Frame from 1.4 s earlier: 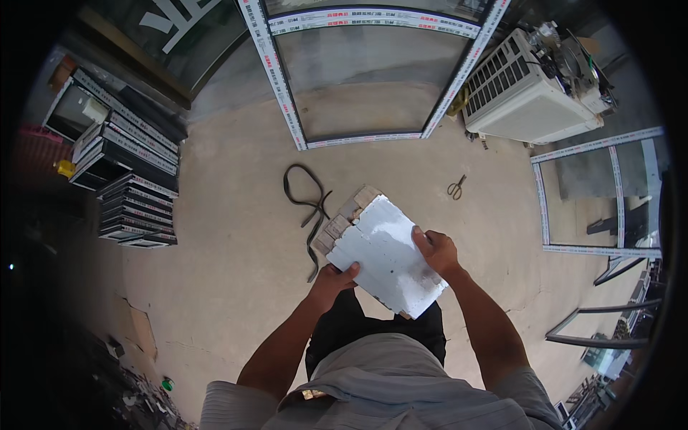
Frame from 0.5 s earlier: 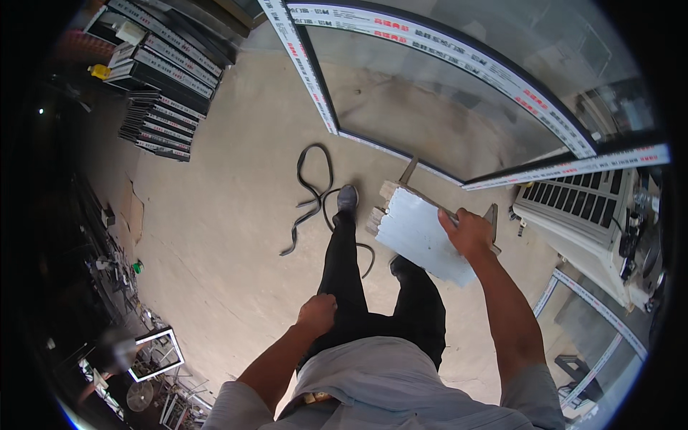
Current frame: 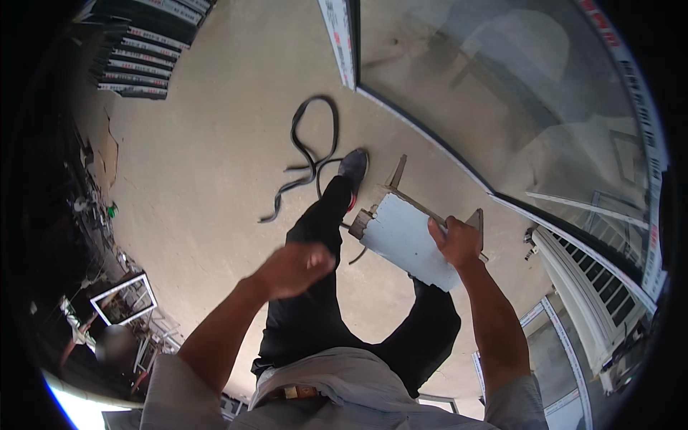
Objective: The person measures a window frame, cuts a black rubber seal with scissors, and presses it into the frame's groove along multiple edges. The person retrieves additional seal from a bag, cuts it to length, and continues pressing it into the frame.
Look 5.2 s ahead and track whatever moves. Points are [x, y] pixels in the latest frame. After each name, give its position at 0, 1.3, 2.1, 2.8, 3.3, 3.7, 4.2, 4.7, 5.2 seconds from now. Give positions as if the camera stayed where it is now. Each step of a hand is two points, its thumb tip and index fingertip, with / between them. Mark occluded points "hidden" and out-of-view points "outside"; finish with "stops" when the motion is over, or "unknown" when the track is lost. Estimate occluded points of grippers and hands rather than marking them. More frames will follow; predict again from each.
small wooden stool with pale top: [409, 239] [392, 243] [413, 229] [407, 246] stops
long black rubber seal: [310, 156] [310, 156] [307, 154] [332, 144] [424, 126] [454, 131] [479, 155] [479, 216] [481, 186]
short thin black rubber strip: [358, 256] [280, 233] [289, 219] stops
left hand: [331, 266]/[323, 268] [276, 241]/[273, 240] [319, 170]/[313, 174] [338, 134]/[335, 143] [377, 93]/[373, 105] [356, 53]/[349, 69] [328, 74]/[316, 76] [495, 203]/[482, 197] [468, 190]/[471, 184]
right hand: [431, 223]/[448, 234] [404, 243]/[417, 241] [390, 252]/[403, 253] [360, 124]/[354, 99] [440, 186]/[440, 176] [494, 196]/[499, 196] [521, 221]/[525, 220] [488, 215]/[498, 212] [502, 191]/[476, 185]

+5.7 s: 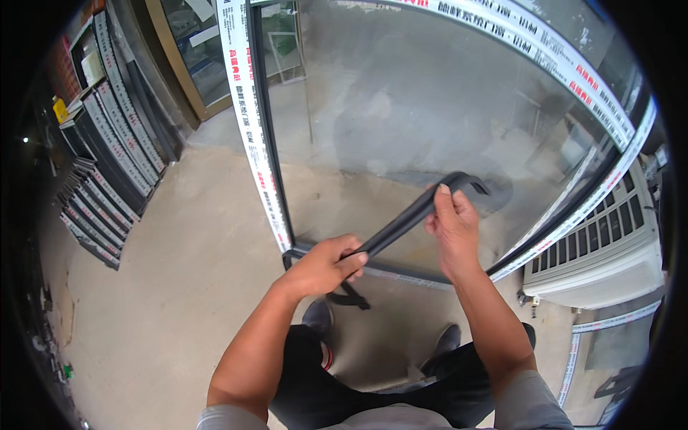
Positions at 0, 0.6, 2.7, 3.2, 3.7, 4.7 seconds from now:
long black rubber seal: [392, 229] [344, 156] [385, 225] [381, 225] [352, 233] [348, 258]
left hand: [366, 258]/[360, 264] [326, 222]/[326, 232] [342, 269]/[345, 277] [341, 269]/[344, 277] [299, 272]/[304, 281] [213, 202]/[222, 201]
right hand: [443, 185]/[430, 194] [356, 86]/[353, 95] unknown

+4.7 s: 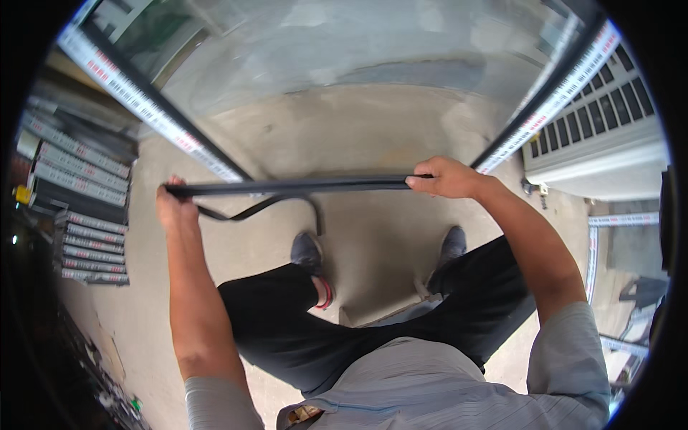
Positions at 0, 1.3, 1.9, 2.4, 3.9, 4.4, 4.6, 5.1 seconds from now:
long black rubber seal: [296, 186] [358, 155] [351, 156] [337, 158] [302, 176] [322, 155] [314, 150] [287, 159]
left hand: [160, 185]/[168, 180] [218, 166]/[224, 161] [228, 161]/[231, 161] [234, 162]/[237, 161] [305, 154]/[307, 174] [271, 187]/[273, 208] [226, 183]/[230, 198] [169, 187]/[174, 202]
right hand: [407, 182]/[426, 190] [483, 144]/[486, 149] [493, 149]/[490, 150] [495, 146]/[494, 149] [387, 168]/[385, 184] [437, 115]/[411, 112] [479, 121]/[463, 112] [565, 123]/[550, 112]

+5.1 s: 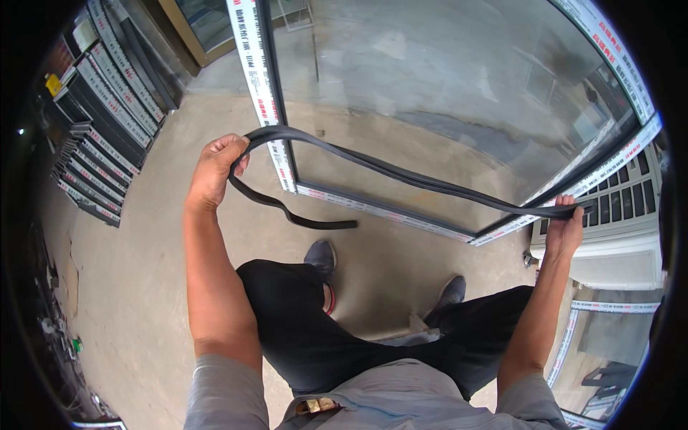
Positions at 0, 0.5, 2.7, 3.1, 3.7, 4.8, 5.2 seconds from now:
long black rubber seal: [371, 163] [363, 149] [365, 145] [316, 157] [356, 227] [396, 221] [403, 214]
metal scissors: hidden hidden hidden hidden [499, 324] [480, 317] [533, 274]
left hand: [245, 139]/[243, 156] [240, 207]/[239, 223] [327, 207]/[329, 213] [287, 257]/[282, 259] [275, 218]/[265, 228] [363, 220]/[351, 228] [374, 216]/[363, 226]
right hand: [580, 208]/[571, 196] [517, 70]/[518, 83] unknown

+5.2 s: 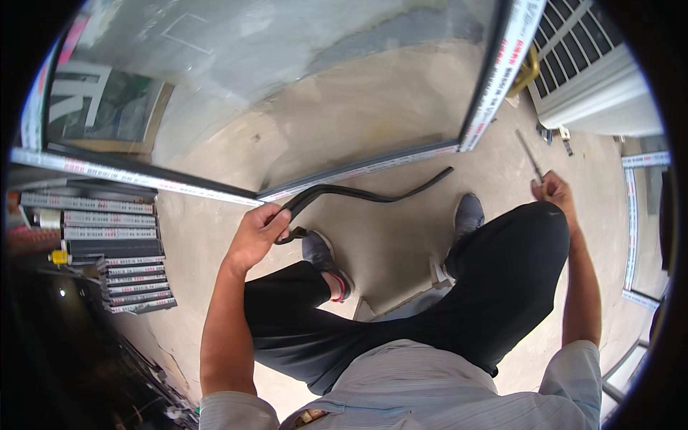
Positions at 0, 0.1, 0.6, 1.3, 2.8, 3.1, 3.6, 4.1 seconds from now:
long black rubber seal: [323, 189] [308, 196] [277, 200] [301, 198] [299, 205] [298, 214] [308, 214] [292, 208]
metal scissors: [537, 172] [549, 158] [336, 247] [330, 231] [340, 229] [334, 243] [330, 248] [382, 219]
left hand: [288, 213]/[285, 228] [285, 214]/[283, 228] [264, 210]/[267, 227] [287, 209]/[288, 224] [288, 231]/[293, 201] [300, 257]/[305, 207] [302, 249]/[301, 226] [269, 206]/[270, 206]
right hand: [532, 183]/[543, 196] [539, 157]/[553, 173] [342, 251]/[370, 264] [320, 236]/[352, 258] [322, 248]/[354, 260] [322, 266]/[348, 266] [324, 269]/[353, 271] [376, 240]/[400, 232]

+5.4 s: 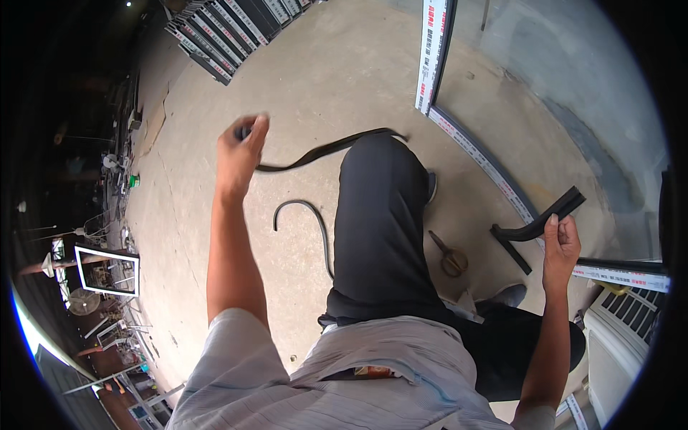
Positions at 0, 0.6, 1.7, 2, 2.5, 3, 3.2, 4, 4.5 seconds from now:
long black rubber seal: [529, 230] [524, 220] [548, 226] [586, 207] [563, 259] [555, 294] [591, 300] [547, 166] [514, 56]
black rubber seal piece: [312, 156] [287, 238] [287, 238] [287, 238] [287, 238] [287, 238] [287, 238] hidden hidden
thin black rubber seal strip: hidden hidden hidden [531, 123] [396, 126] [320, 138] [307, 110] hidden hidden
left hand: [277, 99]/[280, 106] [280, 117]/[262, 107] [550, 203]/[550, 198] [464, 43]/[464, 50] [262, 52]/[263, 53] [217, 83]/[215, 89] [227, 66]/[228, 66] [563, 167]/[564, 146] outside/[512, 5]
right hand: [553, 216]/[549, 225] [525, 223]/[527, 231] [584, 217]/[569, 225] [643, 273]/[633, 272] [628, 338]/[621, 338] [625, 363]/[619, 361] [641, 336]/[633, 336] [591, 142]/[600, 156] [568, 207]/[567, 209]

